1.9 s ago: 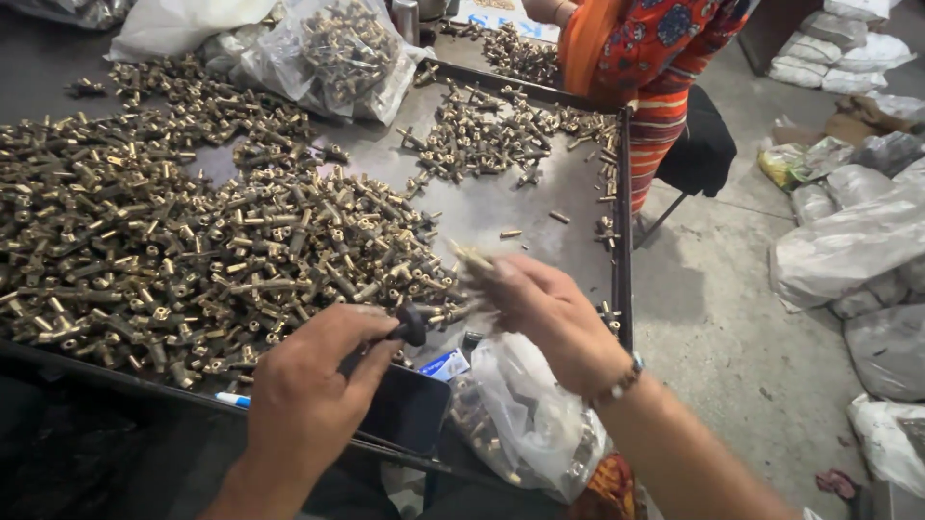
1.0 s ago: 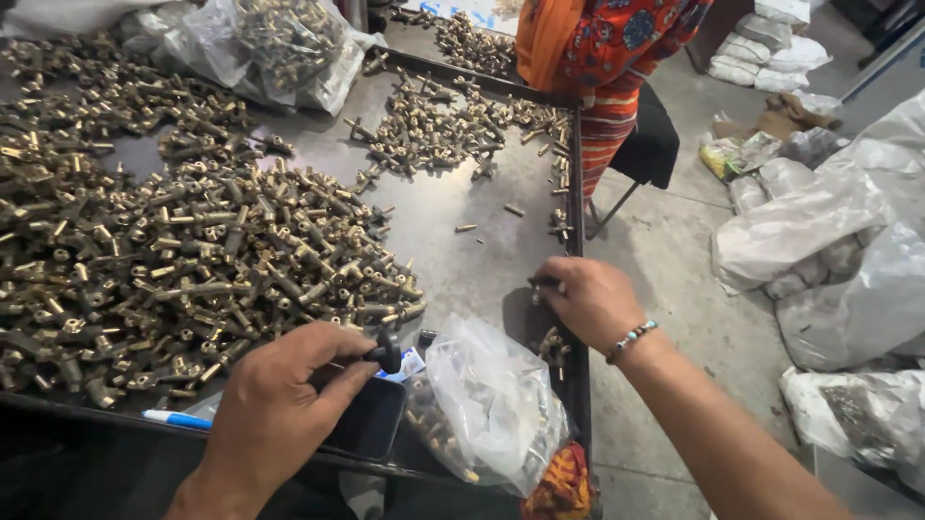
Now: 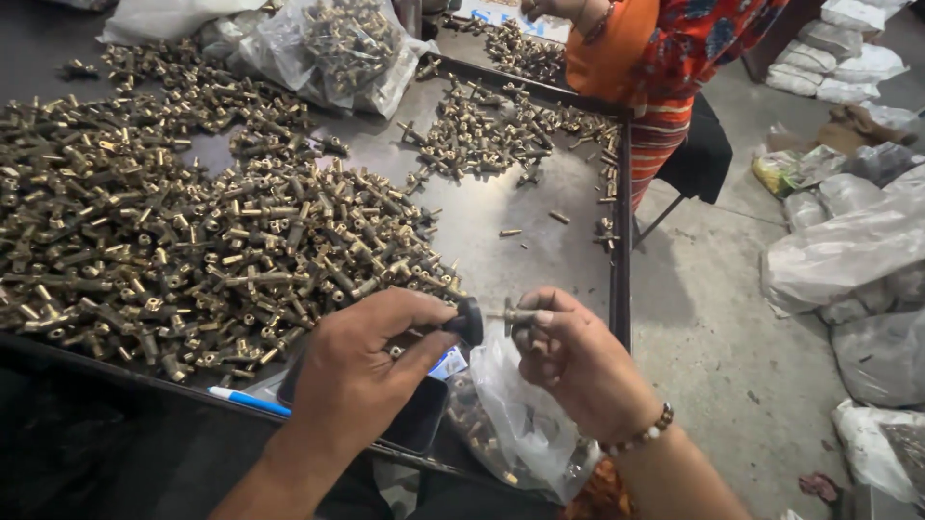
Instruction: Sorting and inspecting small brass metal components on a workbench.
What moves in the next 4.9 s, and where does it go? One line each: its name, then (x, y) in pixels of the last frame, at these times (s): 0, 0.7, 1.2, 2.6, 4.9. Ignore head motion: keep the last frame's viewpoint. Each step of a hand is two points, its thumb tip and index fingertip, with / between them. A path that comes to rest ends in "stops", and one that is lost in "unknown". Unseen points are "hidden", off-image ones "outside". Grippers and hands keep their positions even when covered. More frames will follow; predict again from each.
black ring gauge: (470, 322) (478, 329) (464, 344) (401, 322) hidden
small brass valve fitting: (517, 318) (500, 335) (493, 349) hidden hidden
handful of brass fittings: (473, 136) (473, 136) (473, 136) (473, 136) (482, 115)
left hand: (450, 340)/(444, 312) (460, 346)/(455, 320) (443, 352)/(448, 326) (384, 339)/(381, 316) unknown
right hand: (543, 318)/(527, 313) (531, 323)/(513, 325) (506, 362)/(496, 342) (463, 230)/(445, 186) (455, 147)/(455, 106)

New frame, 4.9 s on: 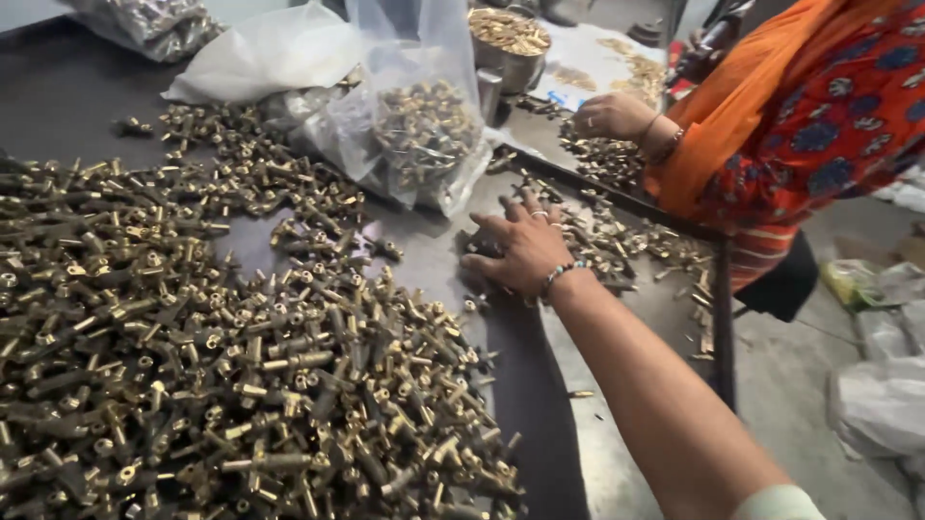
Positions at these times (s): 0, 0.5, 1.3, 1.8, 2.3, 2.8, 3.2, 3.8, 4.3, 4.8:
black ring gauge: hidden hidden (411, 499) (405, 505) outside outside outside outside outside outside
handful of brass fittings: (509, 246) (523, 270) outside stops
small brass valve fitting: hidden hidden hidden (516, 383) outside outside outside outside (442, 279) (442, 279)
right hand: (468, 260)/(471, 215) (503, 296)/(507, 269) (453, 300)/(467, 281) (522, 377)/(509, 363) (493, 507)/(471, 498) outside/(455, 509) outside outside (519, 380)/(524, 338) (515, 394)/(523, 380)

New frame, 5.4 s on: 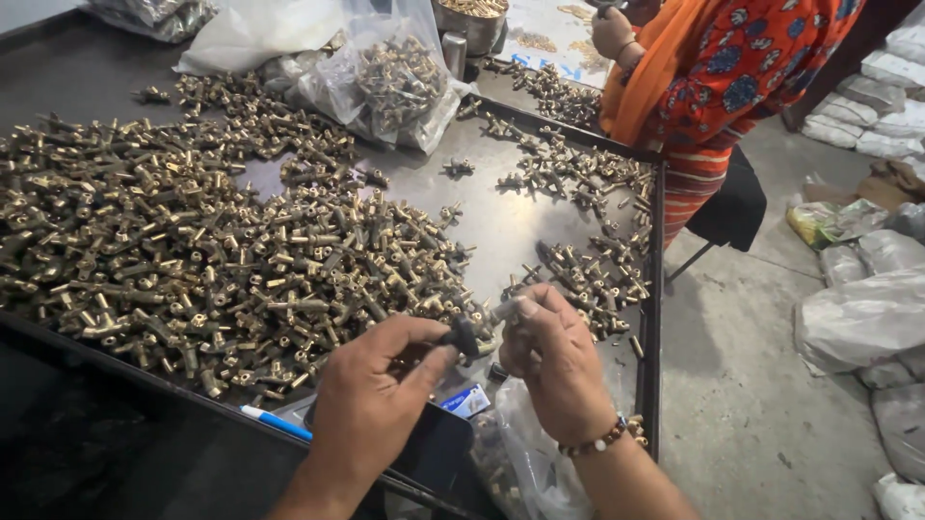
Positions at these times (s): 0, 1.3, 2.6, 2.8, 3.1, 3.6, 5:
black ring gauge: (464, 338) (432, 361) (444, 362) (432, 377) (439, 380) (391, 368) (457, 351)
small brass valve fitting: (509, 312) (472, 348) (466, 360) (454, 377) (468, 374) hidden hidden
left hand: (446, 352)/(440, 335) (413, 372)/(406, 349) (423, 379)/(424, 356) (410, 386)/(416, 373) (420, 399)/(426, 379) (374, 383)/(367, 359) (436, 368)/(434, 343)
right hand: (526, 306)/(520, 312) (477, 345)/(478, 332) (479, 363)/(475, 367) (462, 386)/(458, 364) (469, 364)/(476, 394) (478, 289)/(493, 259) (492, 384)/(490, 364)

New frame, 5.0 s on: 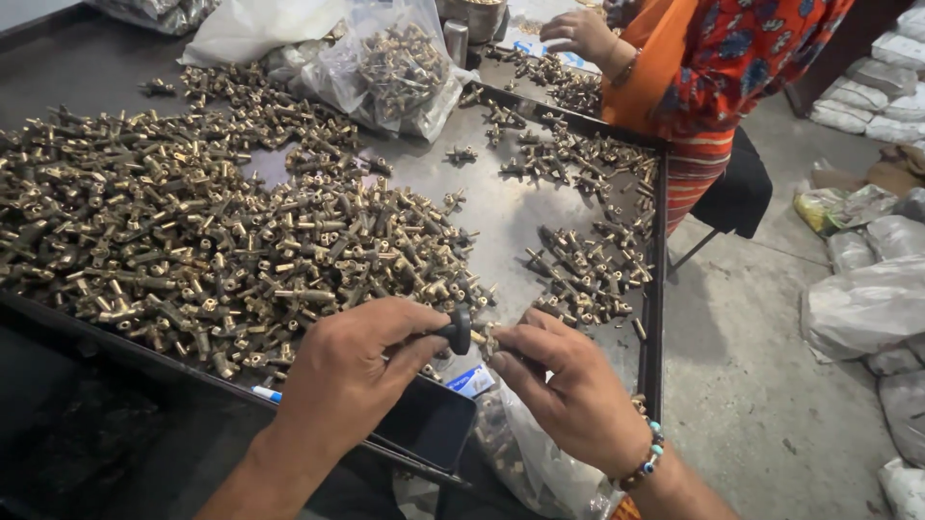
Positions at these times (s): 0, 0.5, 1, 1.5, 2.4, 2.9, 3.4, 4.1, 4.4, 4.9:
black ring gauge: (460, 329) (468, 352) (460, 373) (463, 362) (433, 354) (454, 348) (473, 331) (477, 346) (404, 311) (403, 330)
small brass valve fitting: (490, 341) (493, 355) (483, 370) (495, 362) hidden hidden hidden hidden hidden hidden
small brass valve fitting: hidden hidden hidden hidden (543, 265) (537, 257) (494, 337) (497, 348) (469, 274) hidden
left hand: (440, 345)/(437, 321) (453, 367)/(452, 343) (437, 371)/(446, 359) (441, 374)/(440, 355) (416, 369)/(414, 347) (434, 363)/(431, 339) (452, 346)/(452, 322) (456, 359)/(455, 337) (387, 329)/(378, 306) (383, 344)/(379, 322)
right hand: (494, 362)/(493, 342) (496, 374)/(490, 353) (490, 387)/(480, 359) (509, 357)/(500, 366) (538, 277)/(550, 260) (530, 272)/(535, 257) (499, 351)/(488, 344) (508, 348)/(502, 366) (479, 290)/(464, 287) (582, 287)/(584, 268)

